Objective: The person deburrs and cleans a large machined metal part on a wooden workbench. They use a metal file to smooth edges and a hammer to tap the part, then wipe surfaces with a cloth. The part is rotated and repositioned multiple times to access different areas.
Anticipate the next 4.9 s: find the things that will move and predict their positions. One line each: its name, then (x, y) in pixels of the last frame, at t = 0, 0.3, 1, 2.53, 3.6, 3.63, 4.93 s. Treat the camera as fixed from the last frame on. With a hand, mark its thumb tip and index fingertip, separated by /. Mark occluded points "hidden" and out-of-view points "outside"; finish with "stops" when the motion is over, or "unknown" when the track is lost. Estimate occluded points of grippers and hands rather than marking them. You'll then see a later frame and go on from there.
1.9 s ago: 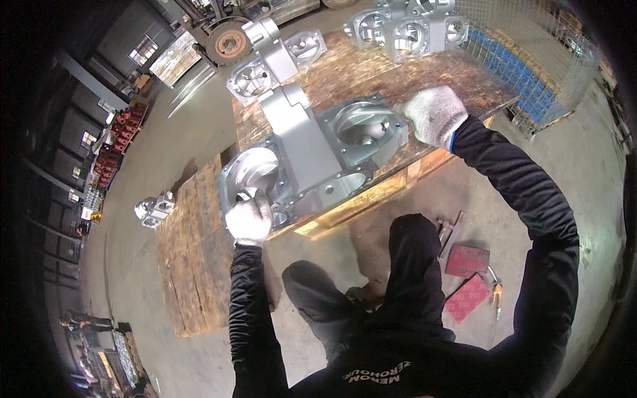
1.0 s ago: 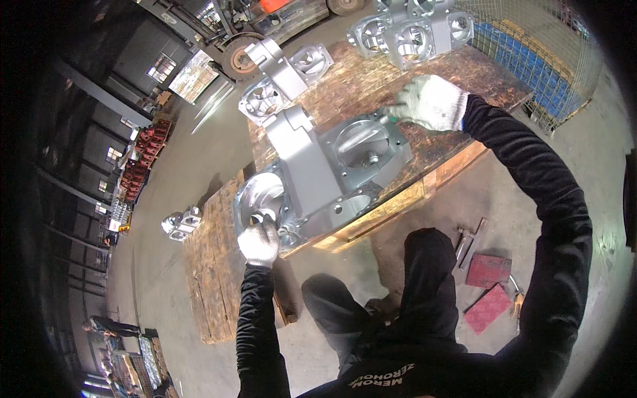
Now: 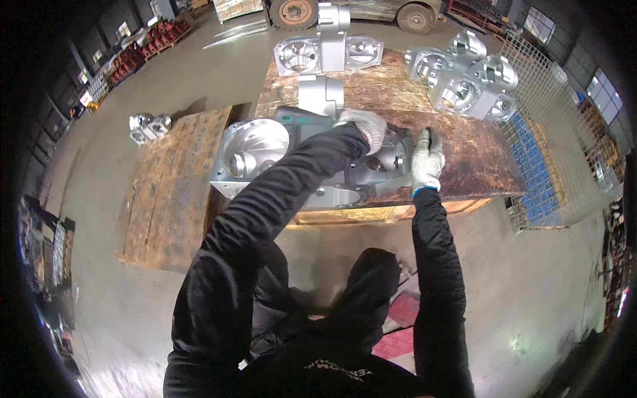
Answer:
large machined aluminum housing: (311, 134) (311, 134) (311, 134) (311, 134) (311, 157) (310, 156) (291, 166)
metal file with green handle: (330, 121) (345, 127) (367, 113) (396, 80) (429, 131) (426, 127) (413, 131)
left hand: (364, 139)/(369, 131) (386, 142)/(381, 139) (370, 163)/(373, 161) (390, 75)/(397, 62) (273, 147)/(268, 142) (274, 147)/(268, 142) (280, 149)/(273, 139)
right hand: (425, 132)/(430, 130) (423, 136)/(424, 133) (419, 135)/(425, 133) (389, 95)/(410, 70) (381, 160)/(375, 151) (384, 161)/(378, 153) (420, 138)/(418, 130)

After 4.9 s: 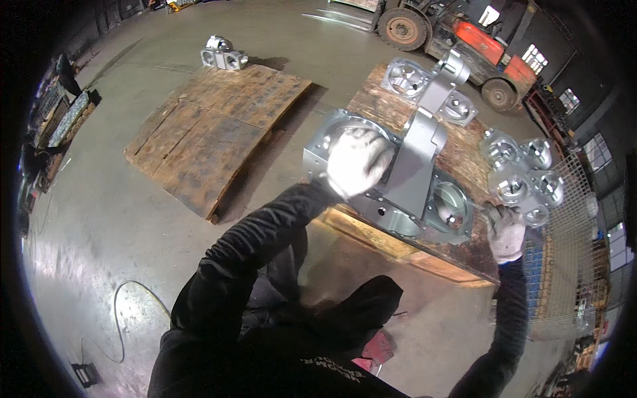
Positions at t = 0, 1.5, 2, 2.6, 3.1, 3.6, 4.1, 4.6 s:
large machined aluminum housing: (400, 184) (404, 185) (392, 178) (387, 194) (380, 178) (387, 178) (378, 183) (380, 174)
metal file with green handle: (484, 208) (421, 165) (396, 148) (371, 128) (379, 138) (395, 148) (355, 124) (338, 154)
left hand: (392, 163)/(389, 150) (354, 167)/(348, 164) (349, 169)/(349, 163) (352, 171)/(352, 163) (347, 169)/(347, 165) (350, 167)/(347, 165) (340, 184)/(336, 154) (333, 175)/(316, 155)
right hand: (486, 216)/(488, 209) (423, 181)/(423, 168) (396, 158)/(397, 150) (377, 149)/(380, 141) (381, 154)/(382, 149) (396, 160)/(399, 149) (365, 144)/(366, 135) (353, 173)/(345, 157)

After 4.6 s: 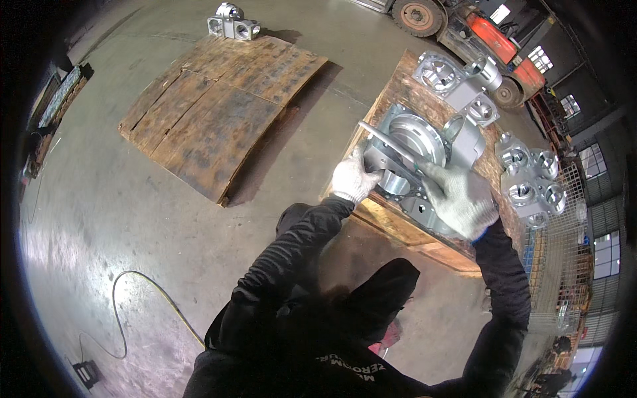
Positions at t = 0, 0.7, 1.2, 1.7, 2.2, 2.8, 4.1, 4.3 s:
large machined aluminum housing: (423, 171) (434, 156) (427, 181) (426, 190) (448, 181) (439, 184) (440, 185) (436, 183)
metal file with green handle: (408, 155) (384, 149) (396, 110) (395, 121) (382, 159) (412, 190) (403, 187) (382, 158)
left hand: (381, 168)/(360, 144) (379, 171)/(361, 142) (380, 170)/(364, 141) (378, 169)/(360, 139) (374, 165)/(360, 148) (378, 166)/(359, 146) (372, 167)/(354, 146) (357, 161)/(345, 133)
right hand: (422, 177)/(415, 160) (401, 173)/(396, 157) (409, 129)/(408, 126) (406, 141)/(403, 136) (385, 187)/(387, 170) (406, 223)/(417, 206) (391, 219)/(404, 197) (374, 195)/(385, 170)

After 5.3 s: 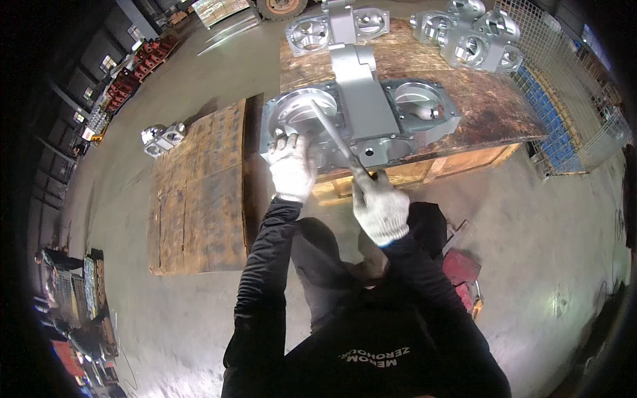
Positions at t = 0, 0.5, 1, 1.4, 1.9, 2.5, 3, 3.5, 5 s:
metal file with green handle: (346, 151) (362, 155) (385, 162) (404, 149) (448, 120) (460, 132) (462, 123) (461, 131) (448, 136)
left hand: (310, 150)/(307, 136) (302, 158)/(297, 133) (298, 153)/(293, 135) (301, 152)/(298, 134) (303, 148)/(302, 142) (299, 144)/(295, 138) (296, 143)/(292, 137) (294, 141)/(289, 129) (302, 138)/(297, 133)
right hand: (359, 183)/(360, 167) (373, 192)/(373, 176) (391, 192)/(396, 172) (412, 181)/(416, 165) (446, 154)/(452, 141) (462, 159)/(466, 146) (477, 143)/(474, 131) (474, 150)/(472, 137) (438, 155)/(446, 145)

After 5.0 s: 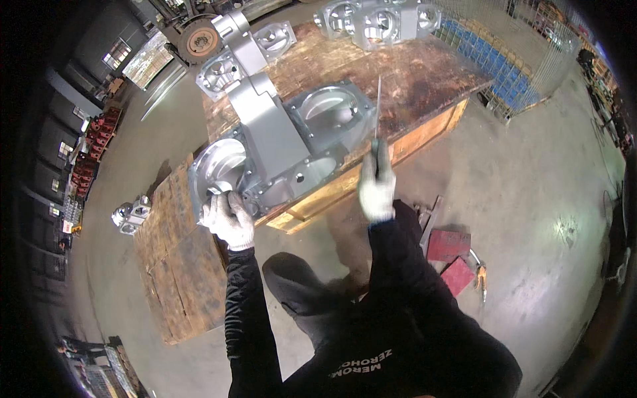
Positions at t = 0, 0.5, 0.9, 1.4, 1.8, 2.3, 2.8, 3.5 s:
large machined aluminum housing: (281, 151) (292, 151) (294, 142) (300, 134) stops
metal file with green handle: (377, 129) (375, 130) (368, 146) (366, 125) (366, 131) (377, 143) (367, 162) (365, 161)
left hand: (230, 193)/(225, 188) (230, 183)/(223, 184) (223, 171)/(220, 172) (221, 169)/(217, 168) (219, 170)/(217, 170) (217, 174)/(214, 175) (217, 172)/(214, 176) (218, 172)/(215, 170)
right hand: (371, 154)/(379, 139) (365, 151)/(375, 136) (355, 165)/(368, 148) (356, 140)/(358, 135) (364, 136)/(360, 137) (375, 168)/(374, 153) (372, 194)/(375, 176) (369, 185)/(369, 170)

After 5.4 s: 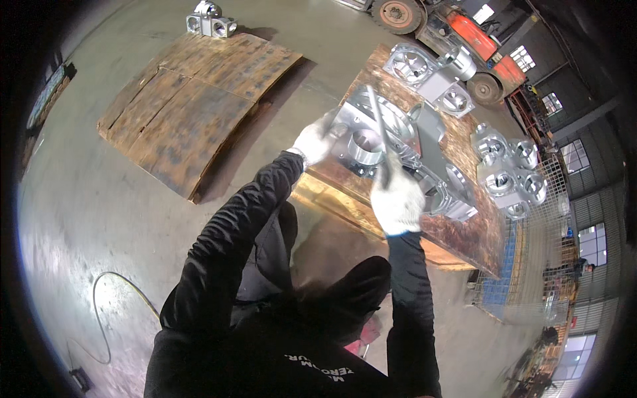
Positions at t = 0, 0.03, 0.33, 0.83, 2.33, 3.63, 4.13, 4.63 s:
large machined aluminum housing: (410, 157) (410, 158) (401, 160) (401, 160) (397, 162) (401, 160) (411, 166) (418, 172)
metal file with green handle: (385, 142) (377, 134) (376, 138) (314, 176) (329, 185) (317, 144) (318, 163) (391, 224)
left hand: (340, 126)/(335, 109) (342, 126)/(336, 109) (311, 136)/(303, 110) (385, 91)/(390, 74) (407, 109)/(398, 99) (380, 111)/(368, 102) (384, 113)/(370, 102) (397, 118)/(384, 109)
right hand: (381, 165)/(387, 147) (376, 159)/(382, 141) (380, 158)/(385, 136) (328, 176)/(313, 175) (321, 200)/(330, 186) (324, 152)/(311, 149) (322, 177)/(302, 177) (394, 246)/(396, 234)

